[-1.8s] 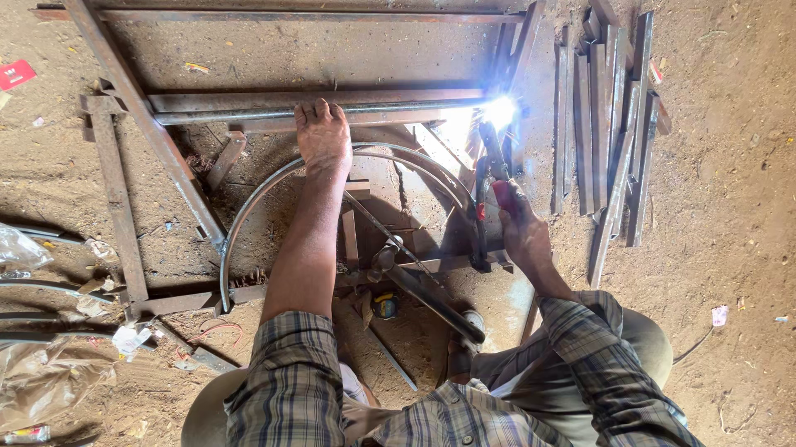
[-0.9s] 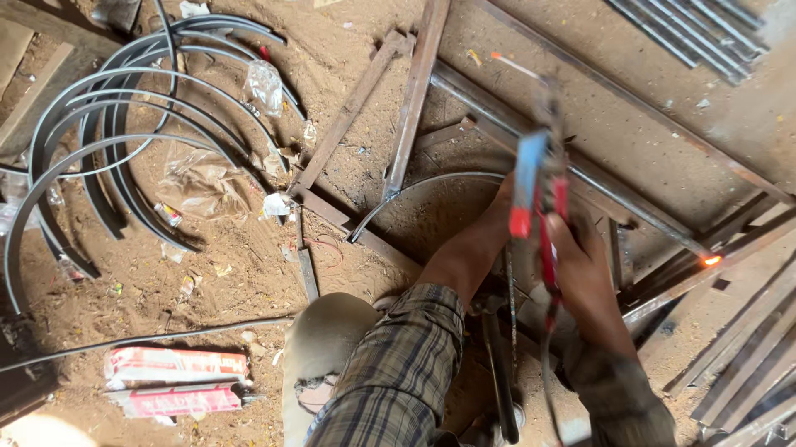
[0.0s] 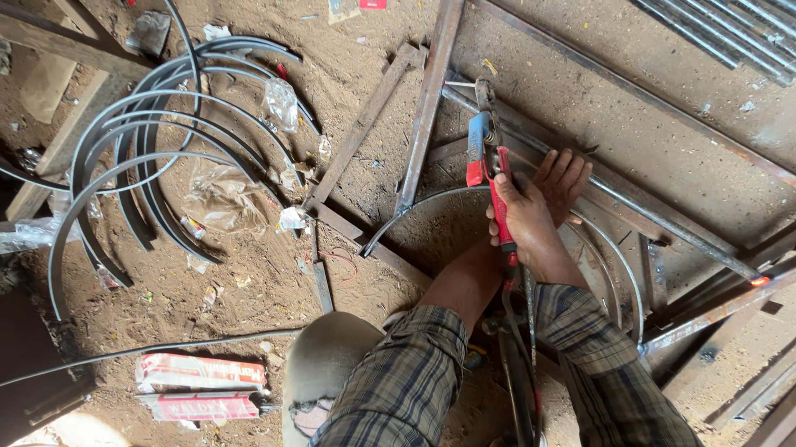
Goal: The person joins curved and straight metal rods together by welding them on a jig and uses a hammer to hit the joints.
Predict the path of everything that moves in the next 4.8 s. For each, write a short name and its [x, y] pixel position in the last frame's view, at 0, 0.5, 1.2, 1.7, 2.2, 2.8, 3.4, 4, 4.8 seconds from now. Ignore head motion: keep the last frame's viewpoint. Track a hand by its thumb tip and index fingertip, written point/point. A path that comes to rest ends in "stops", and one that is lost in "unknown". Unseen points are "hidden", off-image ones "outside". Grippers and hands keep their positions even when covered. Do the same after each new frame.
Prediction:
red and blue welding electrode holder: [490, 161] [480, 155] [480, 158] [481, 152] [478, 143] [482, 145] [479, 158] stops
left hand: [500, 207]/[555, 153] [494, 176]/[548, 143] [499, 173]/[549, 139] [487, 162]/[549, 130] [497, 164]/[546, 126] [485, 169]/[534, 132] [488, 185]/[546, 137] [496, 171]/[547, 139] [493, 167]/[542, 139]
right hand: [501, 173]/[495, 185] [490, 168]/[485, 183] [490, 167]/[483, 182] [489, 164]/[483, 176] [485, 156]/[479, 169] [488, 160]/[481, 170] [488, 171]/[486, 177] [485, 170]/[476, 182] [486, 169]/[482, 188]

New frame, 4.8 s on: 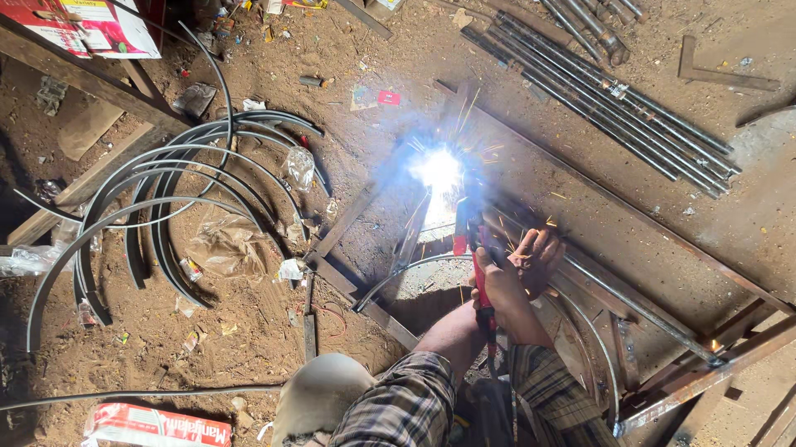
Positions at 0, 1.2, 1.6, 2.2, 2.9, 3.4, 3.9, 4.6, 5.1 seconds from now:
left hand: [486, 248]/[530, 228] [499, 260]/[545, 239] [566, 296]/[568, 247] [560, 282]/[571, 250] [563, 290]/[567, 250] [499, 259]/[541, 241] [523, 261]/[551, 244] [507, 259]/[539, 242] [508, 262]/[539, 244]
right hand: [480, 246]/[476, 264] [486, 259]/[482, 269] [491, 256]/[486, 262] [488, 253]/[481, 259] [488, 252]/[481, 262] [485, 255]/[479, 262] [487, 254]/[482, 259] [481, 249]/[475, 256] [482, 263]/[476, 271]

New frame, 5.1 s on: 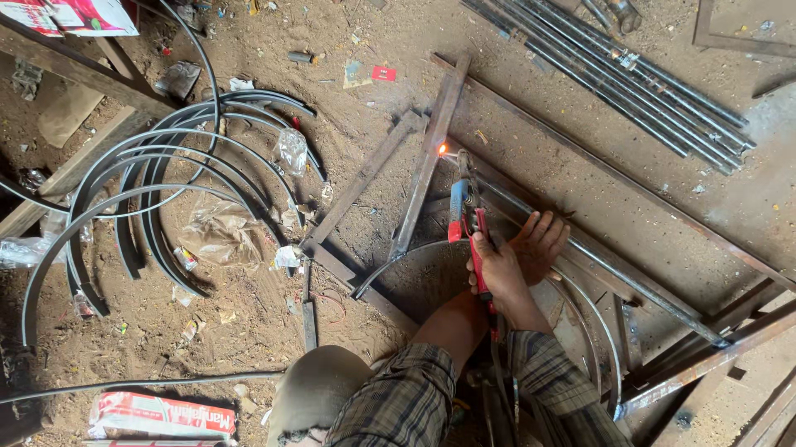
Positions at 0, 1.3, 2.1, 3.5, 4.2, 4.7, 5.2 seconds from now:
red and blue welding electrode holder: [471, 222] [628, 342] outside outside outside outside outside
welded metal frame with crossbar and curved strip: [576, 245] [576, 245] [576, 245] hidden outside [744, 252] [668, 229]
left hand: [504, 230]/[535, 211] [581, 287]/[594, 233] [579, 270]/[587, 234] unknown
right hand: [477, 233]/[471, 241] [611, 380]/[611, 366] outside outside outside outside outside

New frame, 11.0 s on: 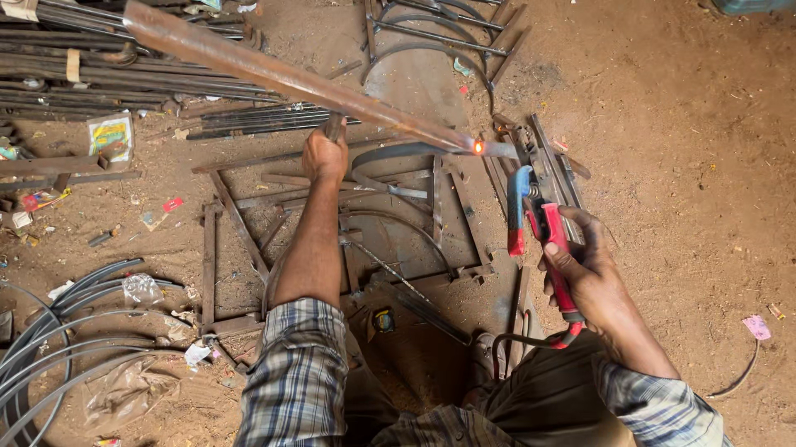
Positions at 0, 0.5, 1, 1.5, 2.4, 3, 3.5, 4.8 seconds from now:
red and blue welding electrode holder: [539, 223] [526, 218] [521, 218] [519, 220] [512, 210] [514, 218] stops
welded metal frame with crossbar and curved strip: [346, 122] [338, 111] stops
right hand: [548, 246]/[561, 212] [533, 239]/[541, 204] [528, 242]/[536, 208] [528, 246]/[534, 212] [523, 236]/[533, 214] [524, 246]/[533, 213] stops

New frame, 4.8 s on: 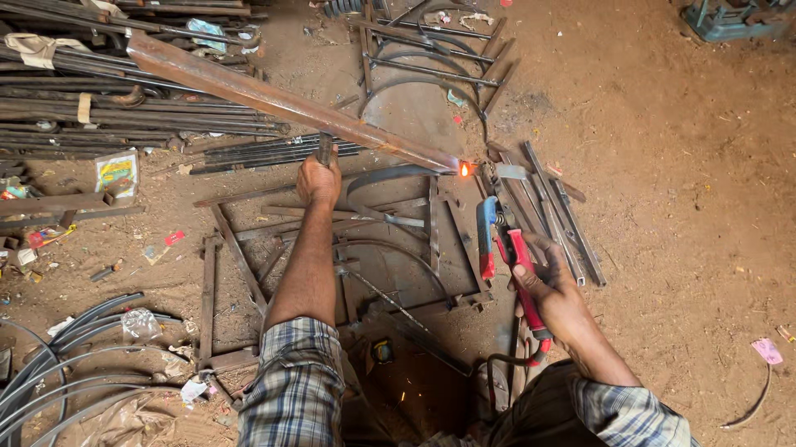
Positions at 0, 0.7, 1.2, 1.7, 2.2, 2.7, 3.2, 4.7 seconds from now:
red and blue welding electrode holder: [507, 241] [504, 237] [503, 239] [668, 241] [592, 333] [542, 247] [580, 279] [505, 223]
welded metal frame with crossbar and curved strip: [338, 140] [337, 142] [337, 144] [356, 149] [363, 181] [384, 173] [403, 179] [377, 247]
left hand: [337, 146]/[328, 159] [337, 149]/[332, 163] [337, 147]/[330, 160] [353, 158]/[340, 160] [345, 180]/[338, 181] [372, 206]/[312, 180] [367, 203]/[351, 204] [402, 250]/[387, 239]
right hand: [516, 268]/[523, 236] [511, 264]/[518, 234] [511, 267]/[517, 236] [647, 278]/[656, 270] [609, 347]/[609, 331] [541, 267]/[544, 266] [579, 300]/[581, 303] [498, 251]/[511, 247]

